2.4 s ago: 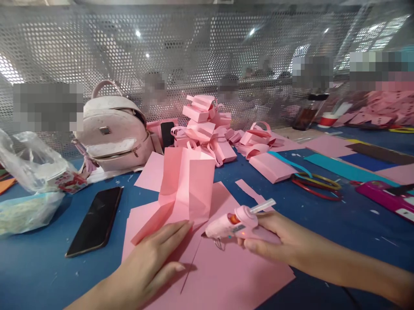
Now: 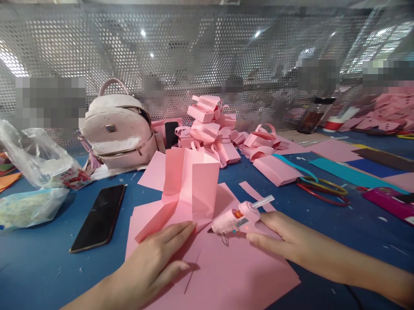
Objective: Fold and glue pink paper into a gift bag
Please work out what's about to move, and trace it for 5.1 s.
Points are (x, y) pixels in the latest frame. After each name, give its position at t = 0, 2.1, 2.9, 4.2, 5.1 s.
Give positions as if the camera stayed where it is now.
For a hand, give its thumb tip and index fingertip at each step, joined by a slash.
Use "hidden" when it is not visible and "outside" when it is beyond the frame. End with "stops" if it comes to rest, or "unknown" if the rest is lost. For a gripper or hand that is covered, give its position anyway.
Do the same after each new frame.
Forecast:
pink hot glue gun: (242, 218) (253, 229) (253, 222) (283, 187) (283, 187)
folded pink paper bag: (188, 194) (186, 195) (184, 196) (181, 200) (181, 196)
left hand: (190, 262)/(199, 225) (189, 262)/(199, 225) (191, 262)/(199, 227) (188, 269)/(199, 231) (192, 285)/(199, 231)
right hand: (244, 231)/(229, 219) (253, 242)/(239, 233) (257, 237)/(248, 226) unknown

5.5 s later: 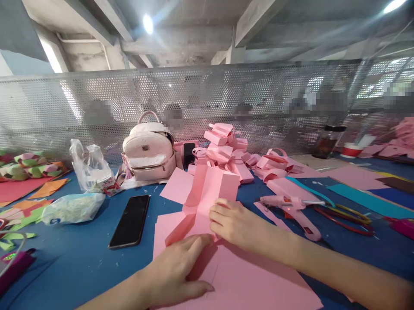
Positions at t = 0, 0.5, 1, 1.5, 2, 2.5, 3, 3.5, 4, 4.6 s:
folded pink paper bag: (204, 207) (206, 207) (207, 211) (205, 213) (206, 210) (207, 217) (206, 220) (215, 218) stops
left hand: (211, 294)/(215, 240) (215, 295)/(213, 242) (192, 271)/(202, 248) (184, 228)/(190, 231) (192, 200)/(199, 195) (196, 193)/(200, 187) (194, 191)/(200, 181) (210, 232)/(214, 201) (210, 232)/(214, 207) (211, 234)/(214, 207)
right hand: (218, 226)/(220, 231) (218, 227)/(222, 235) (219, 224)/(219, 232) (212, 225)/(214, 231) (212, 215)/(211, 223) (211, 221)/(212, 226) (209, 223)/(211, 226) (213, 207)/(216, 213) (213, 209)/(212, 213) (213, 209)/(212, 213)

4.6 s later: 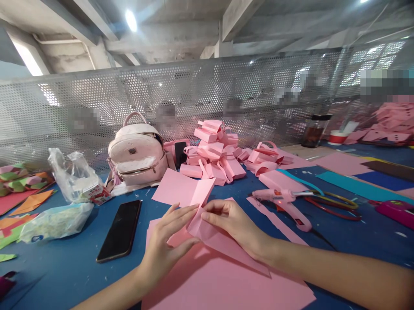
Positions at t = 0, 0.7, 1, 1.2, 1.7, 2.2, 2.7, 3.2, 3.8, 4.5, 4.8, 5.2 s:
left hand: (199, 238)/(201, 209) (200, 239)/(202, 209) (200, 238)/(202, 209) (201, 239)/(202, 210) (199, 239)/(201, 210) (197, 237)/(199, 209) (196, 234)/(197, 211) (195, 234)/(196, 213) (193, 232)/(195, 222) (192, 229)/(193, 225) stops
right hand: (199, 212)/(200, 215) (199, 213)/(200, 215) (199, 213)/(199, 218) (198, 217)/(198, 224) (196, 217)/(202, 230) (195, 223)/(198, 231) (195, 220)/(198, 229) (194, 224)/(199, 228) stops

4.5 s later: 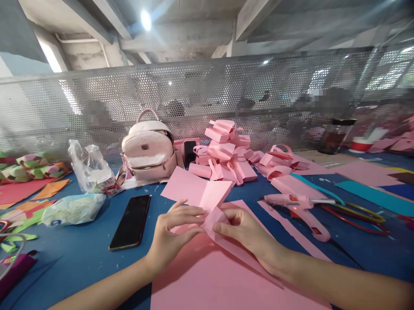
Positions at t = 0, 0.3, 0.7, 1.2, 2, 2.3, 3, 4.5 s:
left hand: (205, 228)/(207, 224) (206, 228)/(207, 225) (206, 230)/(208, 224) (207, 230)/(209, 223) (208, 233)/(211, 219) (209, 234)/(211, 216) (208, 238)/(209, 209) (212, 246)/(213, 214)

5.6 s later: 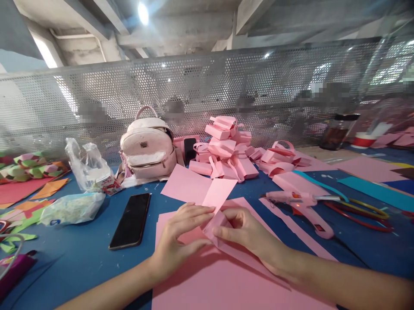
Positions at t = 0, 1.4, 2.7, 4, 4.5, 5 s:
left hand: (214, 245)/(216, 216) (217, 252)/(220, 216) (218, 256)/(216, 207) unknown
right hand: (210, 230)/(219, 236) (212, 220)/(216, 236) (211, 223)/(216, 239) (208, 232)/(224, 247) (208, 232)/(221, 247) (211, 224)/(214, 232)

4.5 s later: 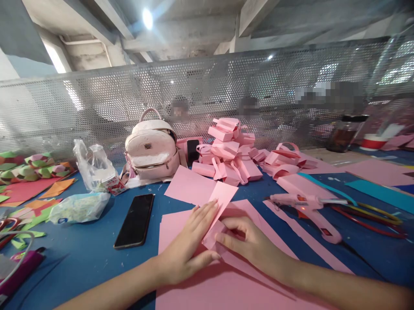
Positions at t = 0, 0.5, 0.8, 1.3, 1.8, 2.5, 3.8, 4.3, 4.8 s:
right hand: (212, 232)/(225, 247) (214, 224)/(217, 232) (214, 225)/(221, 236) (214, 223)/(218, 232) (213, 224)/(223, 235) (213, 226)/(223, 236) (214, 229)/(222, 240) (215, 227)/(215, 233) (216, 228)/(214, 233)

